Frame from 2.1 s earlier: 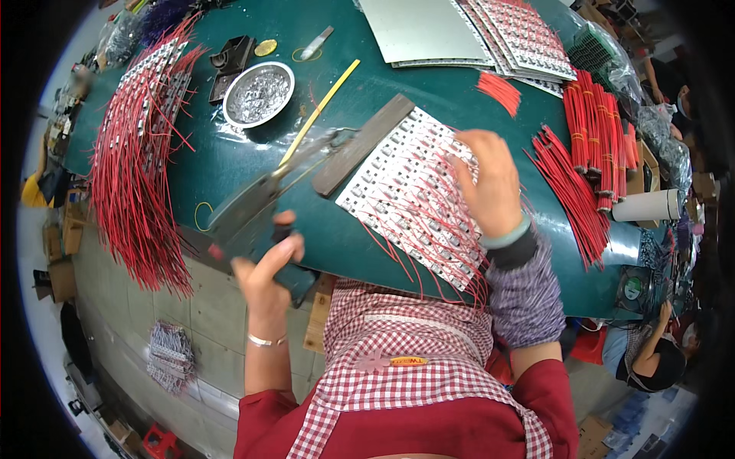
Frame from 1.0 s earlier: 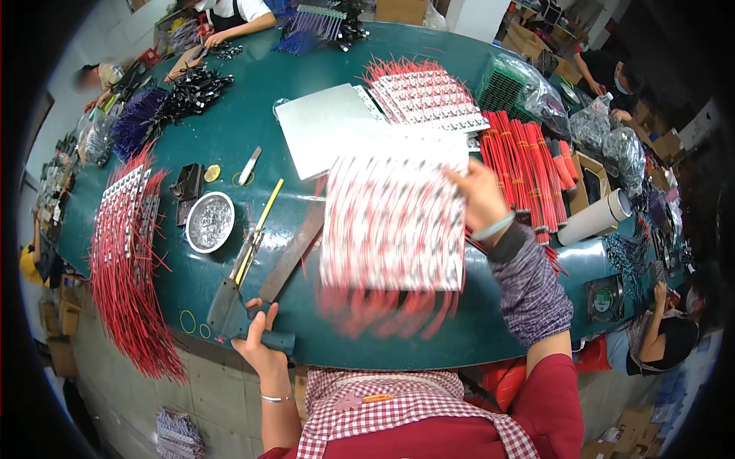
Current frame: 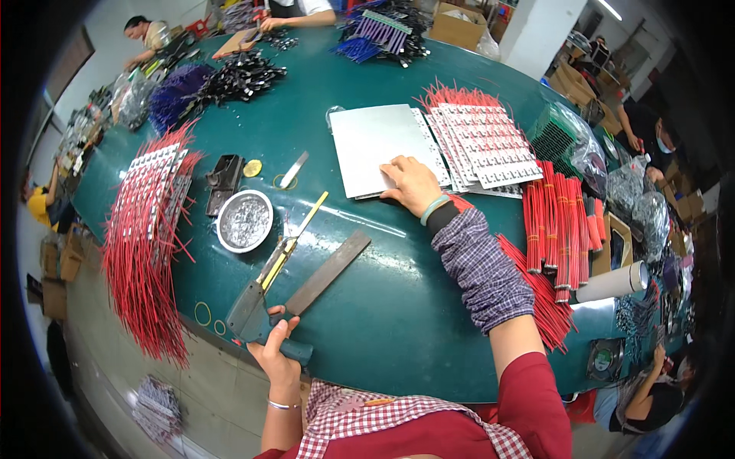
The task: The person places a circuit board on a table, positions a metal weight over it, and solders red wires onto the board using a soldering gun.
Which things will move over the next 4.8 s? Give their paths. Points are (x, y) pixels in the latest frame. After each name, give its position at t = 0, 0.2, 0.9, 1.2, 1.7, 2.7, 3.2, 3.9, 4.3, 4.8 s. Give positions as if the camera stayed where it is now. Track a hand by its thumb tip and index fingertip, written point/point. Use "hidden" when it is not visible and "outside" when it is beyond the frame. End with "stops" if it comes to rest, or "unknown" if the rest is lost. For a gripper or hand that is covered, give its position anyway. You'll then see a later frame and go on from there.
green soldering gun: (253, 308) (253, 312) (255, 312) (253, 319) (244, 340) (248, 343) (135, 358) (279, 316) (304, 315) (327, 323)
white circuit board: (377, 149) (379, 142) (431, 316) (391, 314) stops
metal bar weight: (327, 274) (327, 274) (327, 274) (327, 274) (324, 282) (354, 287) stops
left hand: (282, 322)/(262, 303) (282, 324)/(263, 305) (283, 326)/(264, 307) (278, 331)/(259, 311) (267, 350)/(251, 330) (275, 359)/(257, 331) (195, 344)/(177, 323) (317, 348)/(287, 308) (335, 346)/(310, 310) (355, 353)/(332, 319)
right hand: (384, 194)/(384, 169) (390, 187)/(387, 167) (499, 329)/(494, 314) (490, 337)/(488, 344) (363, 264)/(327, 258) (398, 348)/(375, 329) (366, 342)/(352, 320) (450, 210)/(449, 207) (455, 212)/(452, 207) (482, 279)/(484, 280)

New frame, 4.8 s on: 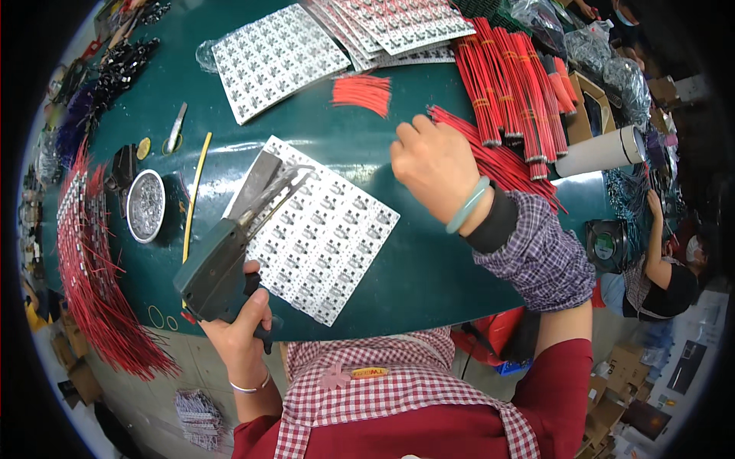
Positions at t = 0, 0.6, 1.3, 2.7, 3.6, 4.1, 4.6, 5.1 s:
green soldering gun: (218, 264) (304, 293) (330, 289) (327, 298) (324, 286) (319, 299) (318, 302) (322, 305)
small bunch of short red wires: hidden (402, 227) (396, 230) (395, 233) (399, 234) (388, 250) (387, 244) (387, 243)
left hand: (258, 291)/(227, 257) (325, 319)/(313, 293) (346, 308)/(339, 304) (341, 318)/(337, 310) (350, 319)/(341, 303) (343, 321)/(331, 303) (337, 327)/(329, 306) (340, 324)/(334, 323)
right hand: (408, 160)/(410, 160) (416, 236)/(414, 228) (411, 244)/(407, 230) (408, 245)/(407, 233) (412, 240)/(410, 232) (402, 257)/(400, 252) (399, 255)/(396, 248) (401, 256)/(397, 246)

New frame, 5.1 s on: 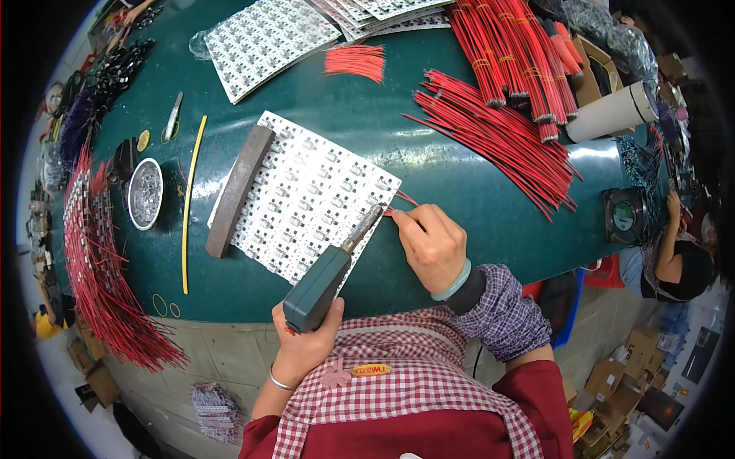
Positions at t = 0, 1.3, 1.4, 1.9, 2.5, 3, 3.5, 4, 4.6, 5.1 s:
green soldering gun: (322, 281) (314, 285) (313, 286) (312, 287) (310, 288) (318, 286) (317, 288) (309, 296) (315, 299) (307, 303)
left hand: (341, 302)/(335, 301) (336, 305)/(331, 302) (337, 305)/(331, 301) (337, 307)/(330, 298) (335, 307)/(328, 301) (337, 308)/(333, 305) (337, 313)/(332, 303) (333, 317)/(329, 310) (331, 317)/(324, 307) (326, 319)/(317, 308)
right hand: (405, 226)/(400, 214) (403, 223)/(402, 215) (405, 221)/(405, 215) (401, 219)/(402, 214) (402, 217)/(403, 215) (405, 228)/(398, 215) (404, 229)/(397, 214) (399, 233)/(396, 224) (397, 236)/(390, 226) (399, 236)/(390, 227)

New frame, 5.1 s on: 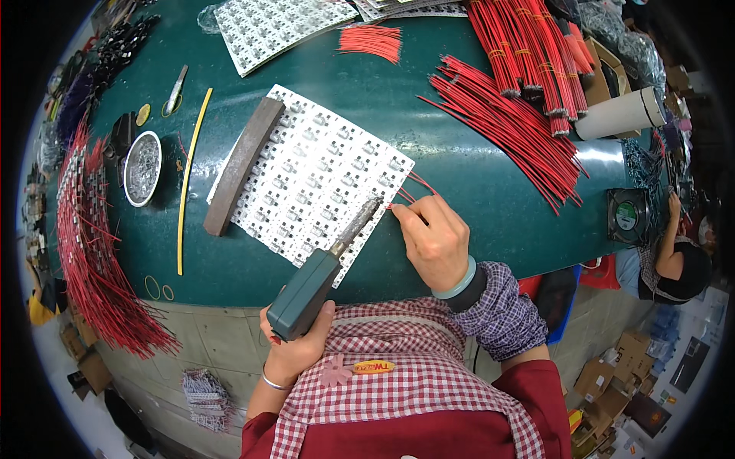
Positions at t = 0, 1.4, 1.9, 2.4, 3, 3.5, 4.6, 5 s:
green soldering gun: (309, 287) (308, 294) (310, 299) (305, 304) (304, 303) (310, 302) (229, 258) (218, 268)
small bunch of short red wires: (392, 205) (392, 205) (388, 217) (386, 216) (387, 218) (388, 218) (414, 220) (414, 220)
left hand: (329, 304)/(320, 292) (329, 310)/(322, 300) (328, 314)/(321, 305) (325, 318)/(319, 308) (322, 317)/(317, 311) (326, 319)/(320, 311) (263, 276)/(261, 271) (257, 281)/(242, 261)
right hand: (408, 220)/(401, 209) (403, 219)/(400, 212) (398, 233)/(394, 225) (399, 233)/(392, 223) (398, 233)/(394, 226) (397, 234)/(393, 227) (427, 131)/(433, 128) (384, 64)/(381, 59)

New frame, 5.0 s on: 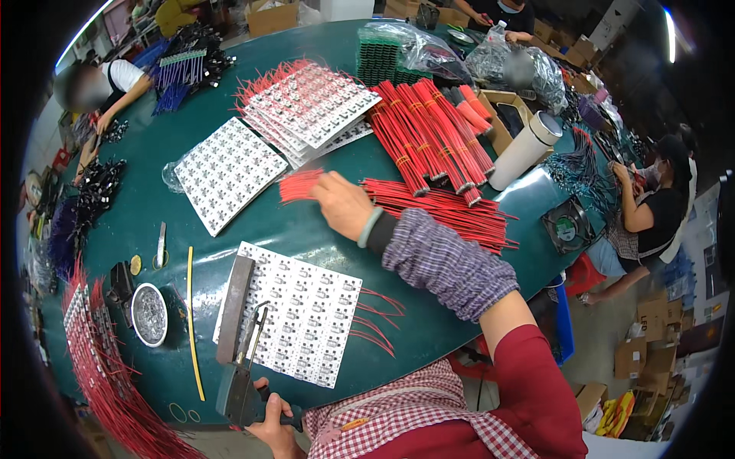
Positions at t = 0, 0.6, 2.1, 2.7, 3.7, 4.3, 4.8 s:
green soldering gun: (238, 388) hidden hidden (231, 316) (242, 319) (227, 328) (230, 333)
right hand: (322, 201)/(319, 198) (292, 187)/(296, 181) (284, 181)/(284, 177) (277, 184)/(280, 182) (320, 221)/(321, 217) (335, 265)/(336, 257) (348, 257)/(350, 251)

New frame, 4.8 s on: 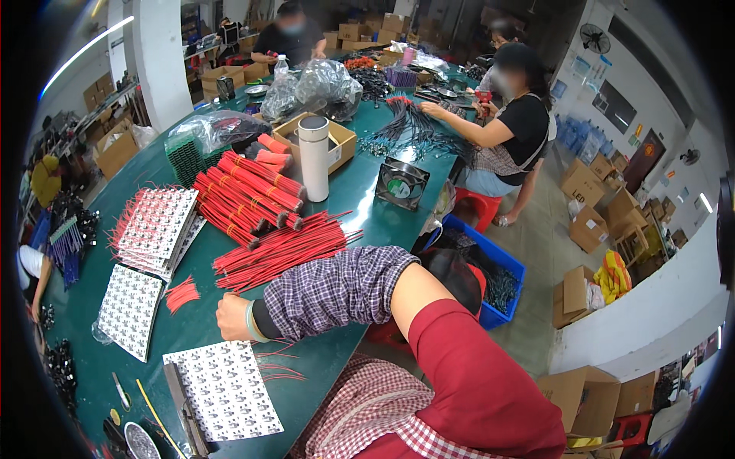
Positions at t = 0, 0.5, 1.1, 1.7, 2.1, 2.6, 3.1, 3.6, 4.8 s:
green soldering gun: (195, 434) outside outside (221, 443) (212, 426) (209, 427) (206, 433) (210, 424) outside
small bunch of short red wires: hidden hidden (258, 332) hidden hidden hidden hidden hidden (276, 394)
left hand: (232, 453)/(232, 452) outside outside (249, 440)/(251, 436) (238, 427)/(247, 426) (238, 430)/(241, 422) (243, 423)/(225, 414) (234, 424)/(227, 413) outside
right hand: (238, 331)/(238, 326) (257, 318)/(257, 315) (266, 326)/(258, 322) (261, 413)/(249, 410) (256, 424)/(256, 422) (261, 427)/(257, 422) (256, 425)/(255, 421) (260, 424)/(255, 420) (289, 388)/(276, 387)

